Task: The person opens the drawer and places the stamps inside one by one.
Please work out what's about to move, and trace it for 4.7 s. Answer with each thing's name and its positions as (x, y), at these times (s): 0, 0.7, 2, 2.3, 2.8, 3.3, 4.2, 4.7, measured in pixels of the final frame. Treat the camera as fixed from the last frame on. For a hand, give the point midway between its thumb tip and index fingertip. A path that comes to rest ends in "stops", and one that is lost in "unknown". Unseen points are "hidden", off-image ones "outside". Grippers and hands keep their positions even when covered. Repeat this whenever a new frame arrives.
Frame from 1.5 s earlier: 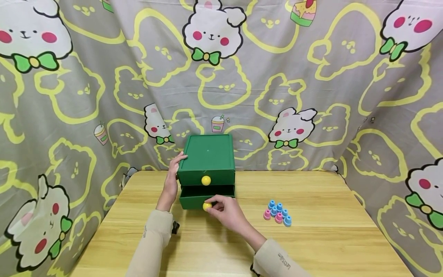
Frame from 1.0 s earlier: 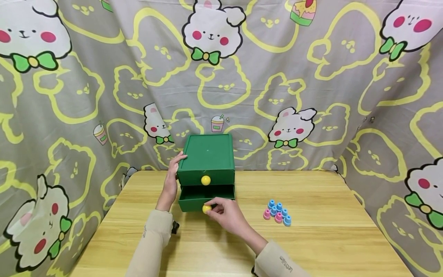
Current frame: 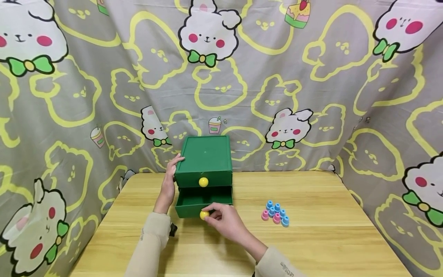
right hand: (202, 218) (201, 219) (242, 219) (256, 213) (269, 209) (286, 218) (288, 223) (285, 223)

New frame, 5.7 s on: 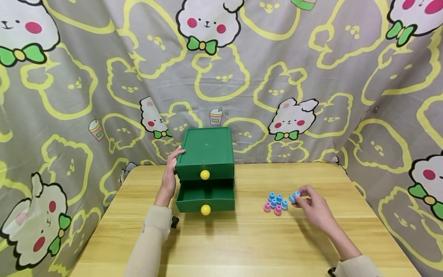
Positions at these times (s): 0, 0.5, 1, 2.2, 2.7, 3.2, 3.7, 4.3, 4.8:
small blue stamp: (294, 197) (289, 196) (280, 197) (250, 193) (235, 190) (230, 191) (214, 193) (202, 192) (202, 198)
right hand: (297, 196) (292, 196) (282, 198) (250, 195) (235, 192) (229, 192) (213, 194) (200, 194) (201, 199)

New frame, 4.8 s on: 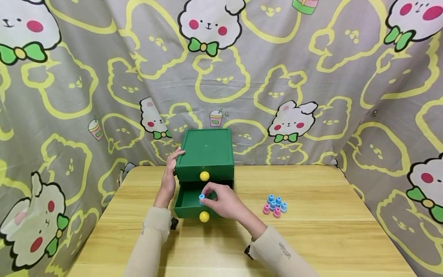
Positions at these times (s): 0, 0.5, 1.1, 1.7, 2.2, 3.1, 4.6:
right hand: (201, 200) (194, 200) (194, 202) (195, 203) (194, 203) (195, 198) (237, 191)

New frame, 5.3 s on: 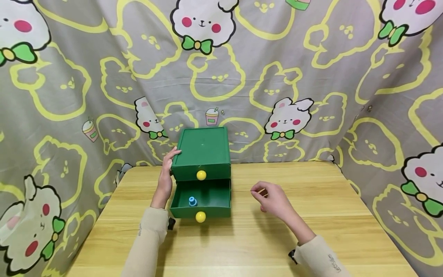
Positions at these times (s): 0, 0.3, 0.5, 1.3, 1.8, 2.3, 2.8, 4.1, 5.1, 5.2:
small blue stamp: (281, 204) (281, 204) (281, 204) (281, 204) (281, 204) (279, 204) (282, 201) (274, 193) (253, 188) (251, 187)
right hand: (252, 195) (264, 192) (271, 192) (285, 203) (285, 207) (280, 207) (282, 203) (274, 193) (253, 190) (250, 189)

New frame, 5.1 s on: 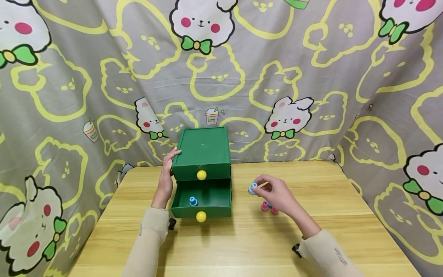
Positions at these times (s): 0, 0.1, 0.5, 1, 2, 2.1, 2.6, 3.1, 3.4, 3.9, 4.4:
small blue stamp: (253, 188) (251, 187) (239, 186) (227, 186) (208, 186) (206, 187) (199, 194) (198, 196) (198, 196) (200, 204) hidden
right hand: (253, 190) (250, 188) (239, 187) (227, 187) (206, 188) (204, 189) (197, 195) (196, 197) stops

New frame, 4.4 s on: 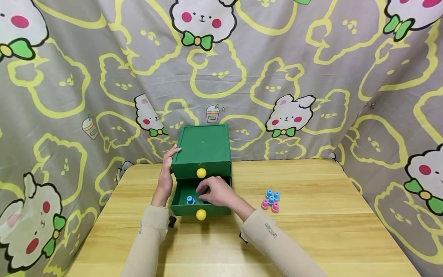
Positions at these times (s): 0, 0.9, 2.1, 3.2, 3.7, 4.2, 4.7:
small blue stamp: (277, 195) (277, 195) (277, 195) (276, 196) (278, 193) (275, 185) (263, 184)
right hand: (197, 198) (227, 184) (278, 188) (278, 198) (279, 194) (277, 185) (265, 185)

